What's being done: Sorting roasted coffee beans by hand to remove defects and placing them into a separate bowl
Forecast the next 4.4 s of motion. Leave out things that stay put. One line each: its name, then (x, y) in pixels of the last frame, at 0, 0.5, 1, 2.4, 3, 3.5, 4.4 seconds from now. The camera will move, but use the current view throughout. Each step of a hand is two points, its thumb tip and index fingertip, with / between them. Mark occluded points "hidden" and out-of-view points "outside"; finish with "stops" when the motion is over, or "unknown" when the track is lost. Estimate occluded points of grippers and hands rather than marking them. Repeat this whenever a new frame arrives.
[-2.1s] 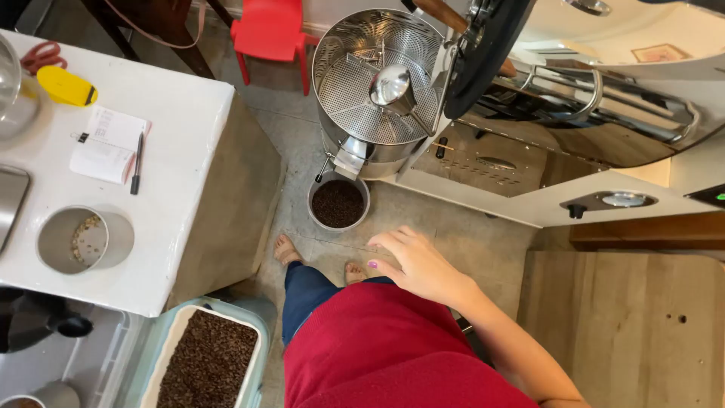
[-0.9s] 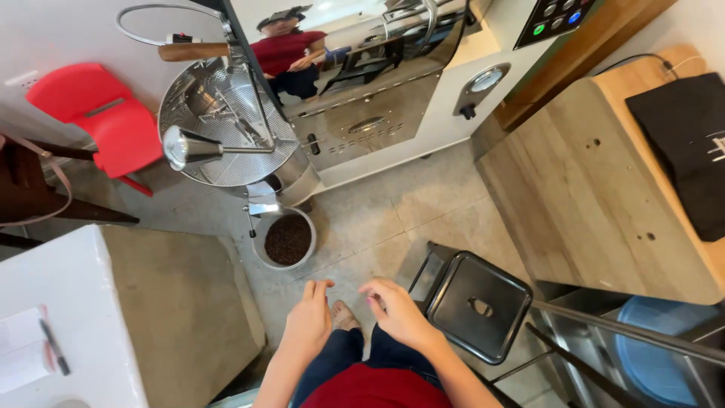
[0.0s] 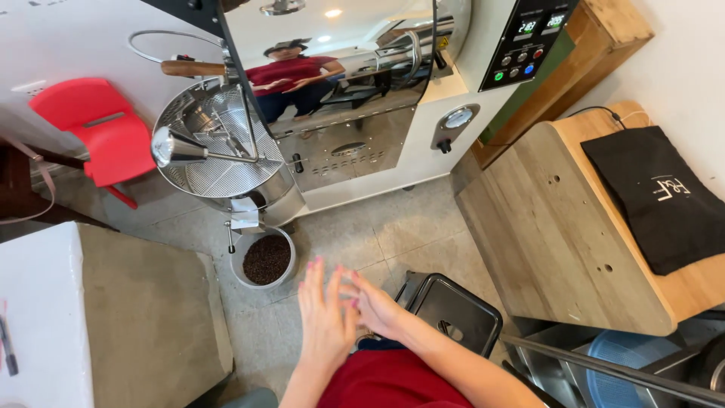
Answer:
left hand: (354, 302)/(343, 270) (351, 305)/(337, 270) (298, 344)/(301, 340) outside outside outside outside
right hand: (352, 277)/(330, 273) (364, 258)/(319, 280) (343, 273)/(342, 284) (228, 394)/(231, 398) outside outside outside

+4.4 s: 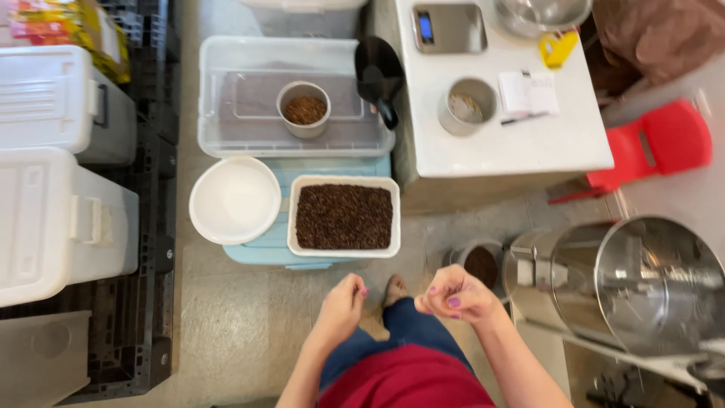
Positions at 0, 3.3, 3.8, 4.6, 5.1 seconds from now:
right hand: (451, 302)/(435, 292) (363, 262)/(359, 261) (370, 272)/(367, 272) (489, 382)/(489, 379) (516, 399)/(517, 398)

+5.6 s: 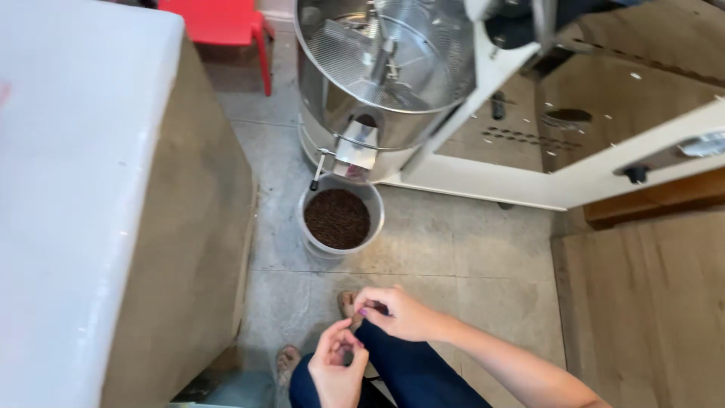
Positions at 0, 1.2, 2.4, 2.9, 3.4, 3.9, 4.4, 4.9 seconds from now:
clear plastic bucket: (340, 216) (340, 216) (340, 216) (340, 216) (340, 216) (340, 216) (322, 201) (311, 262)
left hand: (365, 350)/(351, 321) (331, 204)/(331, 201) (329, 188)/(338, 188) (314, 206)/(321, 203) (310, 261)/(314, 257) (332, 284)/(328, 276) (325, 297)/(324, 292) (319, 312)/(306, 309)
right hand: (367, 312)/(360, 312) outside outside (327, 221)/(321, 231) (334, 271)/(331, 274) (357, 234)/(362, 247) (349, 235)/(349, 232) (386, 245)/(379, 238)

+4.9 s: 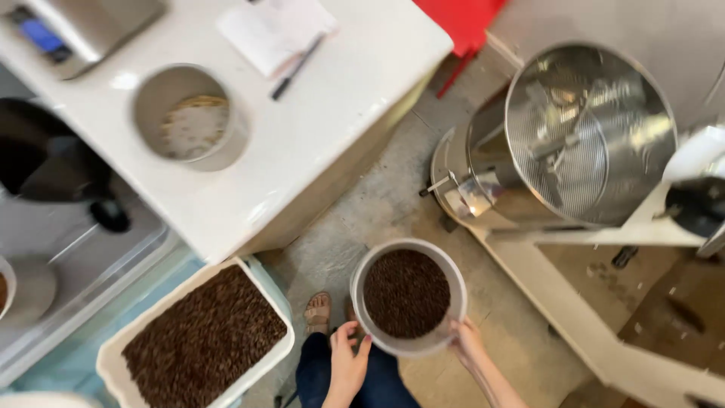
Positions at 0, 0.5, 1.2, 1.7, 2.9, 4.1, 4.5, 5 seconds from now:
clear plastic bucket: (408, 297) outside outside outside outside outside outside outside
left hand: (367, 341)/(355, 328) outside outside outside outside outside outside outside
right hand: (452, 330)/(447, 317) (454, 389)/(439, 355) outside outside outside outside outside outside

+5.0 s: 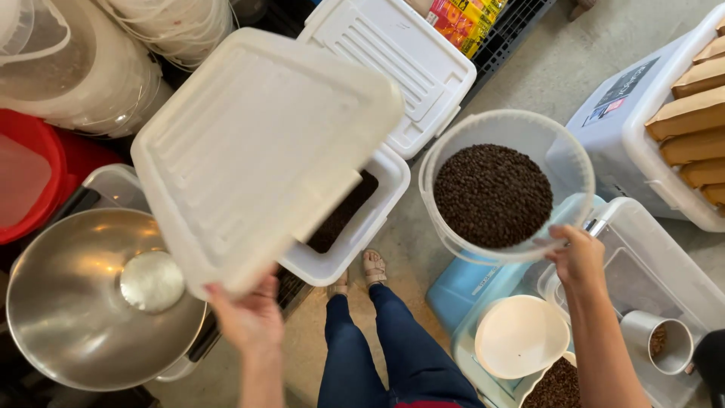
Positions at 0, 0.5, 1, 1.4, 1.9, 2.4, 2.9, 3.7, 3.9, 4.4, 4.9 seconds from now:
clear plastic bucket: (504, 187) (396, 132) (378, 130) (371, 155) (377, 133) (344, 121) (335, 124) (354, 136) (360, 146) (421, 190) (522, 258)
large white ribbed storage bin lid: (261, 159) (173, 101) (197, 96) (193, 92) (198, 92) (210, 96) (212, 96) (218, 97) (228, 113) (243, 134) (287, 143)
left hand: (207, 281)/(221, 261) (24, 223)/(64, 179) (47, 206)/(112, 183) (45, 206)/(109, 186) (43, 203)/(107, 180) (48, 206)/(109, 180) (42, 203)/(105, 178) (59, 208)/(121, 185) (75, 208)/(137, 188) (127, 223)/(177, 207) (299, 240)/(302, 251)
right hand: (562, 230)/(556, 227) (405, 133)/(422, 140) (303, 119)/(326, 112) (305, 154)/(320, 147) (316, 176)/(323, 162) (316, 194)/(309, 181) (324, 201)/(317, 200) (335, 209)/(345, 192) (356, 193)/(373, 178) (470, 227)/(479, 217) (567, 328)/(581, 317)

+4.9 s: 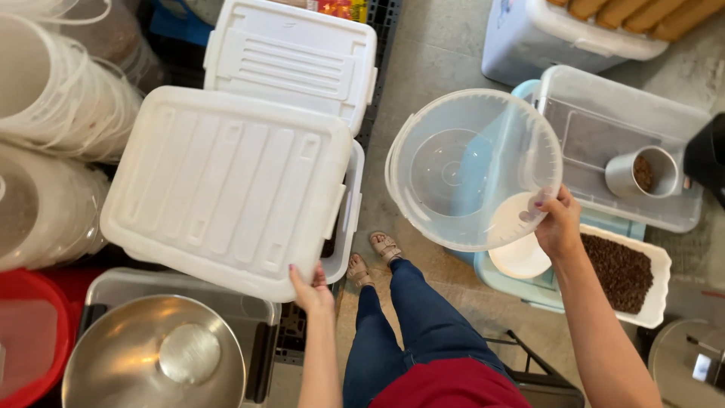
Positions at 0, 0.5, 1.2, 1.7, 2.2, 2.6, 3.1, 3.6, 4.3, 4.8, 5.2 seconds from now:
clear plastic bucket: (473, 170) (534, 177) (543, 195) (617, 234) outside outside outside (710, 356) (669, 325) outside outside
large white ribbed storage bin lid: (227, 190) (235, 206) (230, 210) (256, 197) (256, 197) hidden hidden hidden hidden hidden hidden
left hand: (290, 265)/(300, 271) (314, 274)/(322, 293) (302, 285)/(313, 296) (396, 267)/(397, 264) (476, 305)/(476, 293) (525, 315)/(528, 307) (633, 305)/(632, 309) (677, 328)/(676, 331) (655, 343)/(647, 345) (694, 344)/(701, 333) (716, 349)/outside
right hand: (539, 206)/(545, 190) (595, 245)/(600, 238) (582, 281)/(588, 271) (598, 309)/(600, 287) outside outside outside (632, 375)/(620, 375) (605, 338)/(598, 334) (682, 340)/(663, 332) (697, 306)/(662, 283)

